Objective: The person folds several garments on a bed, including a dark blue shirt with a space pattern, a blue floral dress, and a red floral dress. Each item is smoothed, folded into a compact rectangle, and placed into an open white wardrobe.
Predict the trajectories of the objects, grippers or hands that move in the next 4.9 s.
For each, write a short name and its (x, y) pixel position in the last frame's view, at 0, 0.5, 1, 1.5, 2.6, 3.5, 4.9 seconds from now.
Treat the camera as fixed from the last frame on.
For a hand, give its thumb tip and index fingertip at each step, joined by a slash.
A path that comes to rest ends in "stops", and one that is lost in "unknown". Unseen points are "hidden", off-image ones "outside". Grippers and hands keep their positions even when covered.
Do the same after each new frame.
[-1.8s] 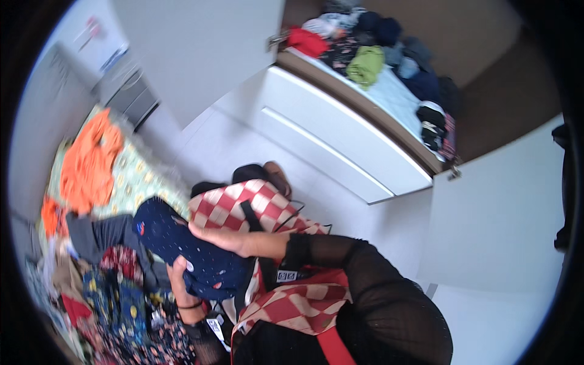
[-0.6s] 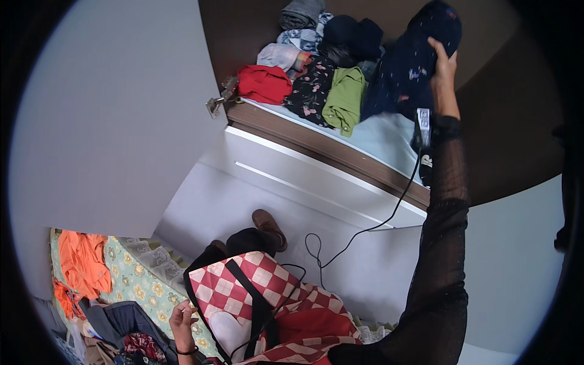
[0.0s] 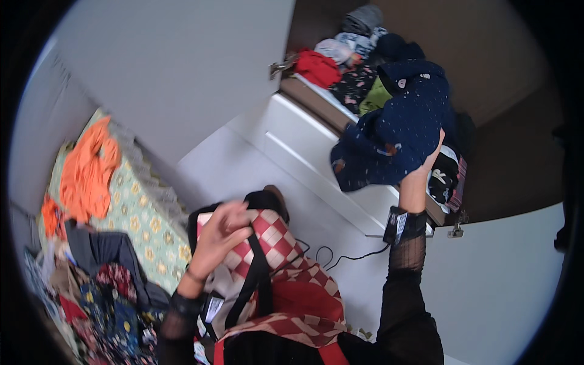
navy space-patterned shirt: (401, 123) (281, 185) (208, 234) (230, 263) (251, 286) (256, 303) (258, 308)
left hand: (245, 233)/(238, 205) (216, 263)/(216, 251) (164, 235)/(172, 230) (213, 269)/(204, 252) (225, 283)/(225, 274) (252, 304)/(244, 291) (259, 312)/(251, 291)
right hand: (435, 124)/(422, 111) (292, 160)/(285, 145) (248, 235)/(218, 217) (246, 286)/(236, 268) (258, 243)/(250, 235) (271, 292)/(258, 288) (265, 296)/(265, 293)

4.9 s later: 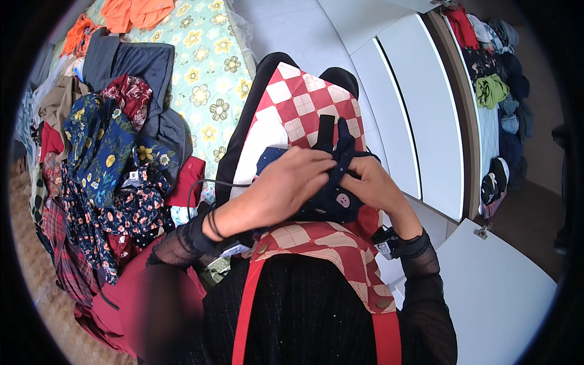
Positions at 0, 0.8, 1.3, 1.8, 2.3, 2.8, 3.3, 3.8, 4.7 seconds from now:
navy space-patterned shirt: (319, 187) (321, 197) (321, 193) (319, 204) (307, 186) (358, 186) (387, 178) (510, 134) hidden
left hand: (320, 193)/(330, 161) (328, 183)/(321, 183) (312, 203)/(319, 168) (317, 175)/(301, 177) (288, 135)/(286, 122) (289, 176)/(304, 136) (289, 118)/(294, 101) (263, 94)/(262, 98) (276, 92)/(274, 95)
right hand: (335, 177)/(332, 174) (330, 208)/(336, 176) (336, 171)/(336, 174) (326, 182)/(335, 163) (331, 188)/(311, 152) (328, 185)/(305, 144) (330, 166)/(320, 123) (509, 129)/(501, 127) (484, 113)/(490, 107)

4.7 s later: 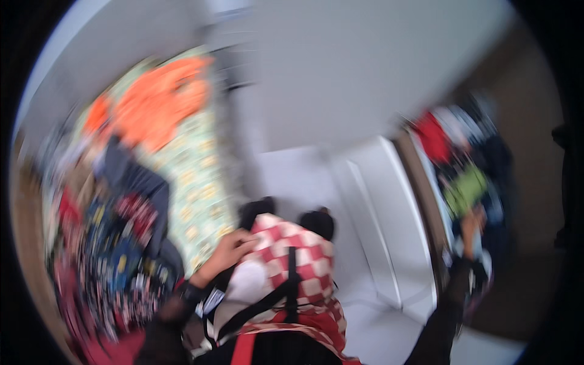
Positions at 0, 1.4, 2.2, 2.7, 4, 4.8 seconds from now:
blue dress with yellow flowers: (114, 255) (178, 274) (188, 258) (204, 258) (150, 232) (161, 237)
left hand: (255, 244)/(255, 244) (247, 300)/(247, 286) (135, 217)/(144, 215) (245, 316)/(256, 307) (56, 152)/(63, 154) (120, 194)/(129, 177)
right hand: (468, 214)/(474, 205) (234, 248)/(237, 243) (279, 204)/(274, 204) (246, 216)/(244, 205) (267, 123)/(273, 113) (176, 169)/(169, 166)

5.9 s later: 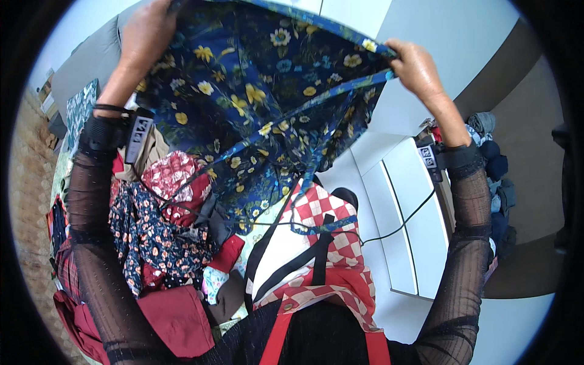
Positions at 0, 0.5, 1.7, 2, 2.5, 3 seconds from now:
blue dress with yellow flowers: (265, 105) (323, 47) (202, 0) outside (229, 75) (250, 64)

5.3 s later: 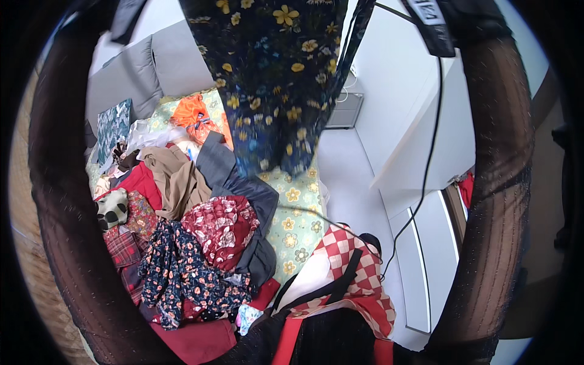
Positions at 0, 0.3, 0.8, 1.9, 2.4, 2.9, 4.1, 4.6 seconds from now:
blue dress with yellow flowers: (274, 78) (256, 194) (260, 227) (261, 211) (255, 220) (258, 213) (255, 229) (256, 225)
left hand: outside (136, 222)/(150, 215) (241, 316)/(244, 305) (268, 188)/(266, 187) (254, 170)/(246, 162) (255, 152)/(249, 151) (250, 273)/(250, 267) (245, 263)/(246, 259)

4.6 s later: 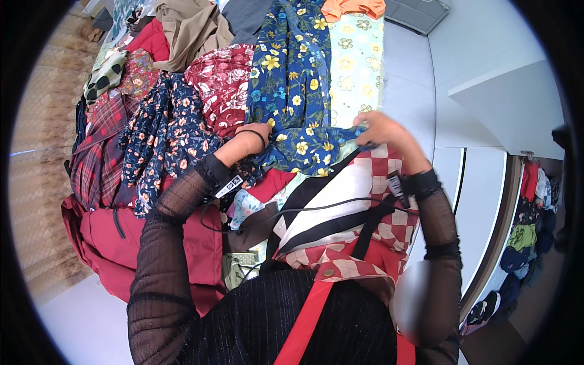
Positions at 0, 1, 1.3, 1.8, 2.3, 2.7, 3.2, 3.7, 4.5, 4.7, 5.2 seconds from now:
blue dress with yellow flowers: (292, 91) (291, 86) (291, 85) (291, 83) (301, 85) (301, 86) (304, 90) (305, 86) (312, 100) (313, 94) (311, 114)
left hand: (263, 139)/(267, 134) (266, 141)/(269, 137) (265, 143)/(268, 138) (291, 172)/(293, 143) (294, 146)/(282, 151) (300, 154)/(295, 132) (307, 156)/(293, 153) (302, 158)/(297, 133) (313, 183)/(299, 168) (312, 187)/(302, 174) (292, 98)/(288, 81)
right hand: (357, 143)/(353, 125) outside (301, 168)/(287, 142) (305, 153)/(302, 150) (318, 138)/(323, 131) (315, 160)/(310, 152) (321, 147)/(322, 138) (318, 155)/(313, 146) (332, 59)/(341, 51) (321, 42)/(338, 37) (327, 76)/(315, 75)

